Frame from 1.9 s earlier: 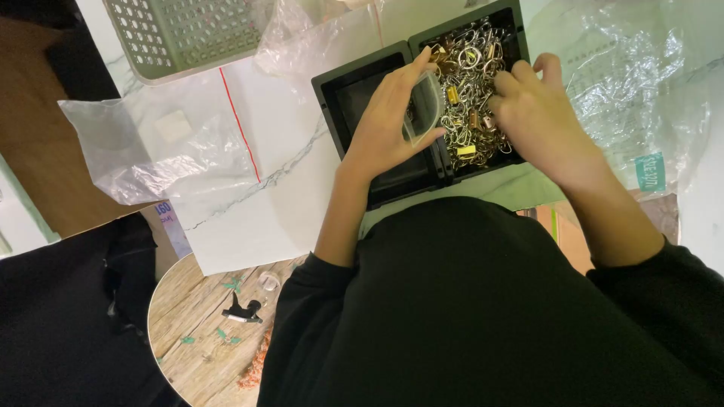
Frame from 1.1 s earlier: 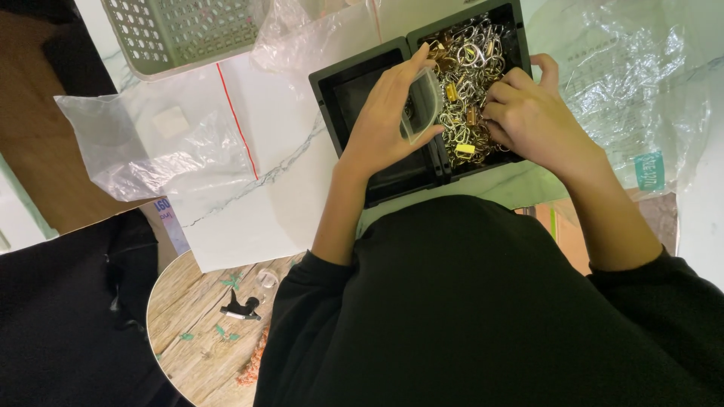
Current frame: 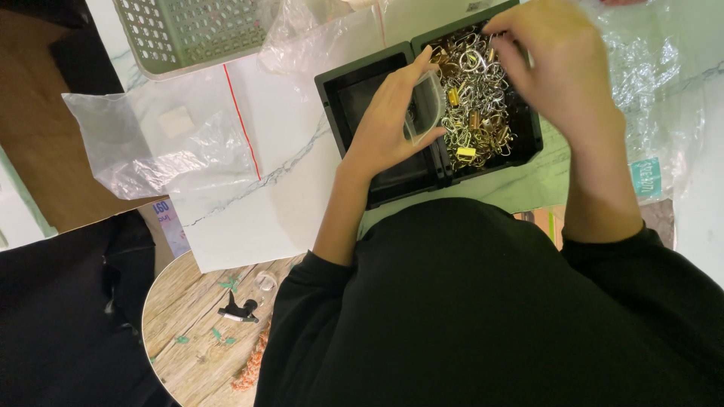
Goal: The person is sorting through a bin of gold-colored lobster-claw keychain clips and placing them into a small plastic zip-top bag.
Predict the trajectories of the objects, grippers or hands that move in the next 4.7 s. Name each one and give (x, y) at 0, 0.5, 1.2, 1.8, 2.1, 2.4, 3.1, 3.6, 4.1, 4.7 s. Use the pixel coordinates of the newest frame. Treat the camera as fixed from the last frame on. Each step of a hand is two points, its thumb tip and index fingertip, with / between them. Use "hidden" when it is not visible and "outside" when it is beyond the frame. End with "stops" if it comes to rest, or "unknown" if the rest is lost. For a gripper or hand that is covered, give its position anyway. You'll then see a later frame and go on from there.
silver metal key ring: hidden hidden hidden hidden (471, 61) (430, 100) hidden hidden hidden hidden
left hand: (445, 131)/(426, 50) (448, 132)/(428, 48) (446, 131)/(428, 50) (447, 132)/(427, 49) (447, 132)/(427, 49) (446, 131)/(415, 42) (445, 128)/(421, 46) (445, 128)/(421, 46) (444, 123)/(412, 42) (445, 124)/(416, 42)
right hand: (510, 47)/(506, 39) (502, 71)/(501, 63) (483, 50)/(490, 44) (479, 58)/(482, 55) (486, 58)/(495, 64) (440, 101)/(448, 90) (470, 85)/(481, 88) (469, 86)/(476, 82) (469, 104)/(473, 101) (456, 127)/(463, 120)

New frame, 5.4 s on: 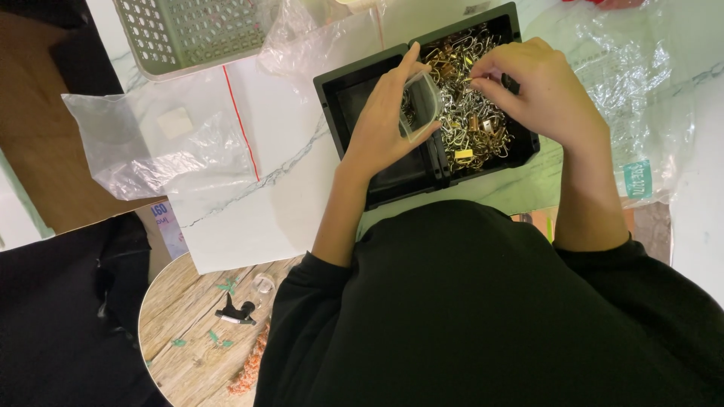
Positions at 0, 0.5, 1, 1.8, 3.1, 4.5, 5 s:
small zip bag of silver rings: (417, 106) (418, 104) (417, 105) (421, 106) (416, 106) (353, 96) (356, 83)
left hand: (441, 125)/(413, 46) (443, 125)/(414, 45) (441, 126)/(414, 45) (444, 127)/(419, 47) (441, 127)/(415, 46) (325, 105)/(320, 90) (312, 71)/(307, 55)
right hand: (473, 86)/(482, 83) (460, 93)/(461, 85) (466, 88)/(470, 80) (478, 141)/(481, 130) (467, 110)/(471, 105) (360, 56)/(362, 52) (355, 46)/(342, 19)

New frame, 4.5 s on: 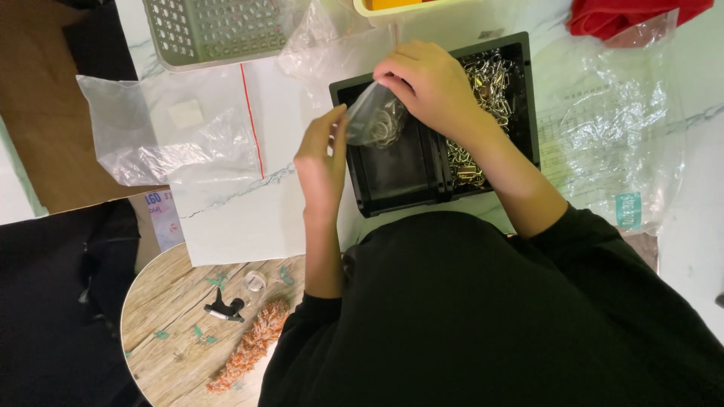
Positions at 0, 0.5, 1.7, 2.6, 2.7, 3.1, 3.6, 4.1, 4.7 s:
small zip bag with red seal line: hidden hidden (404, 66) (475, 132) (473, 135) (464, 119) (452, 121) (331, 108) (333, 103)
crumpled clear plastic bag: (322, 54) (322, 54) (322, 54) (322, 54) (322, 54) (322, 54) (322, 54) (360, 38) (397, 24)
left hand: (343, 123)/(340, 108) (335, 90)/(332, 75) (363, 31)/(364, 12) (464, 104)/(475, 73) (455, 108)/(464, 81) (484, 173)/(478, 62) (482, 161)/(460, 57) (277, 124)/(315, 40) (257, 82)/(336, 33)
right hand: (382, 81)/(385, 77) (378, 71)/(369, 46) (485, 42)/(479, 11) (523, 113)/(520, 117) (526, 116)/(523, 117) (495, 114)/(495, 120) (485, 82)/(477, 108) (379, 34)/(362, 2) (454, 3)/(441, 6)

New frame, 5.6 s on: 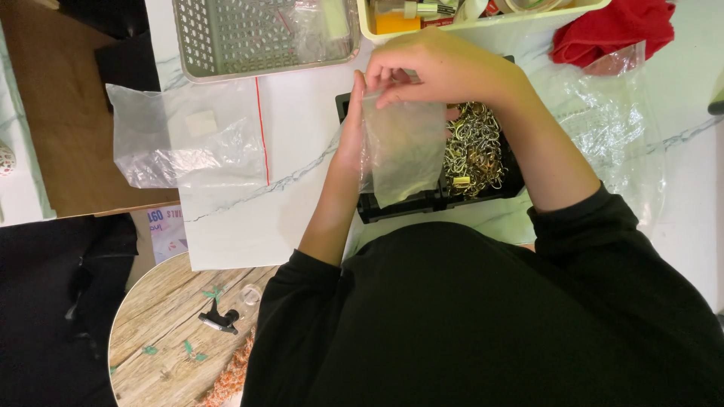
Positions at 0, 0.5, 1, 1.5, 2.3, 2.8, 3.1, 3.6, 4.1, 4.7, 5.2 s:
small zip bag with red seal line: (370, 141) (377, 132) (352, 87) (358, 87) (365, 116) (409, 130) (409, 133) (412, 133) (420, 132) (428, 141) (412, 143)
crumpled clear plastic bag: (405, 147) (391, 99) (445, 54) (449, 87) (407, 69) (421, 62) stops
left hand: (352, 72)/(426, 71) (341, 74)/(396, 68) (348, 92)/(334, 27) (356, 87)/(331, 29) (330, 116)/(368, 64) (406, 140)/(438, 101) (406, 142)/(419, 107) (414, 140)/(428, 103) (409, 135)/(445, 97) (398, 108)/(401, 117) (404, 103)/(405, 106)
right hand: (380, 107)/(379, 87) (428, 57)/(426, 48) (524, 31)/(519, 44) (507, 66)/(508, 61) (433, 75)/(434, 53) (448, 110)/(443, 98) (432, 118)/(433, 103) (435, 116)/(444, 105) (443, 116)/(446, 109) (466, 109)/(465, 104) (450, 123)/(454, 112)

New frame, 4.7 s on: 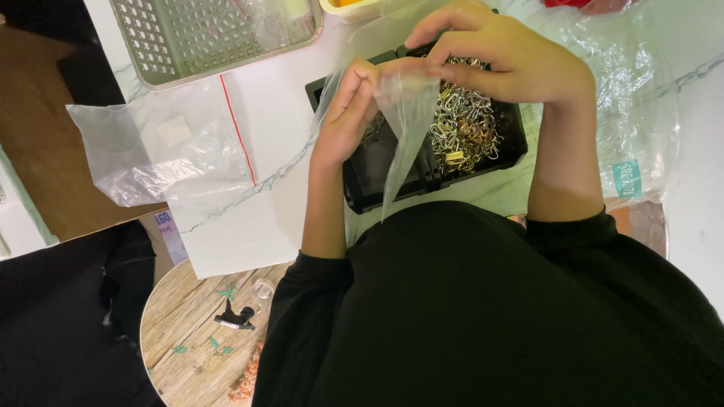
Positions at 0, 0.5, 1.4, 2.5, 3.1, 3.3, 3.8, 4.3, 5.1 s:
small zip bag with red seal line: (405, 119) (386, 125) (388, 117) (404, 125) stops
gold keychain clip: hidden hidden (441, 71) (398, 126) hidden hidden hidden hidden hidden
gold keychain clip: hidden hidden hidden hidden (419, 79) (421, 77) (404, 111) hidden hidden
left hand: (368, 83)/(374, 93) (370, 81)/(373, 81) (417, 130)/(368, 59) (427, 136)/(392, 68) (426, 136)/(391, 67) (425, 134)/(390, 65) (426, 135)/(390, 64) (424, 133)/(387, 66) (428, 136)/(391, 74)
right hand: (440, 79)/(438, 73) (425, 96)/(429, 81) (455, 70)/(454, 63) (421, 92)/(421, 73) (425, 87)/(430, 77) (429, 84)/(437, 72) (419, 103)/(422, 86) (429, 71)/(422, 56) (436, 78)/(441, 68)

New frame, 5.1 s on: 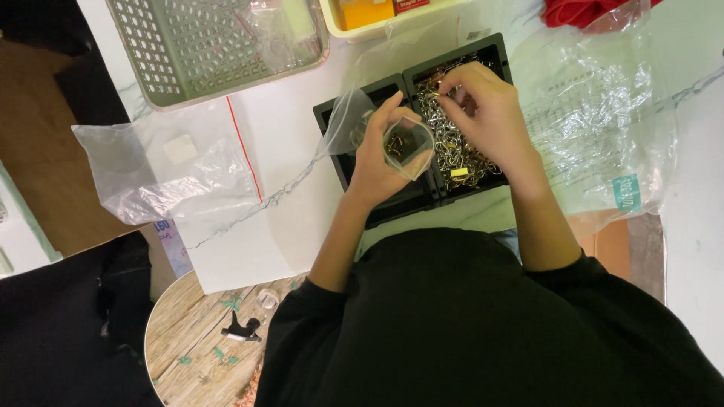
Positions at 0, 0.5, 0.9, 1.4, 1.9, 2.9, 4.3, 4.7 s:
gold keychain clip: (431, 96) (415, 149) hidden hidden hidden hidden hidden hidden
gold keychain clip: hidden hidden hidden (434, 88) (402, 146) hidden hidden hidden
right hand: (441, 100)/(446, 91) (430, 146)/(430, 133) (449, 86)/(442, 82) (440, 84)/(439, 78) (419, 142)/(415, 133) (431, 110)/(432, 100) (463, 143)/(472, 141) (463, 119)/(466, 112)

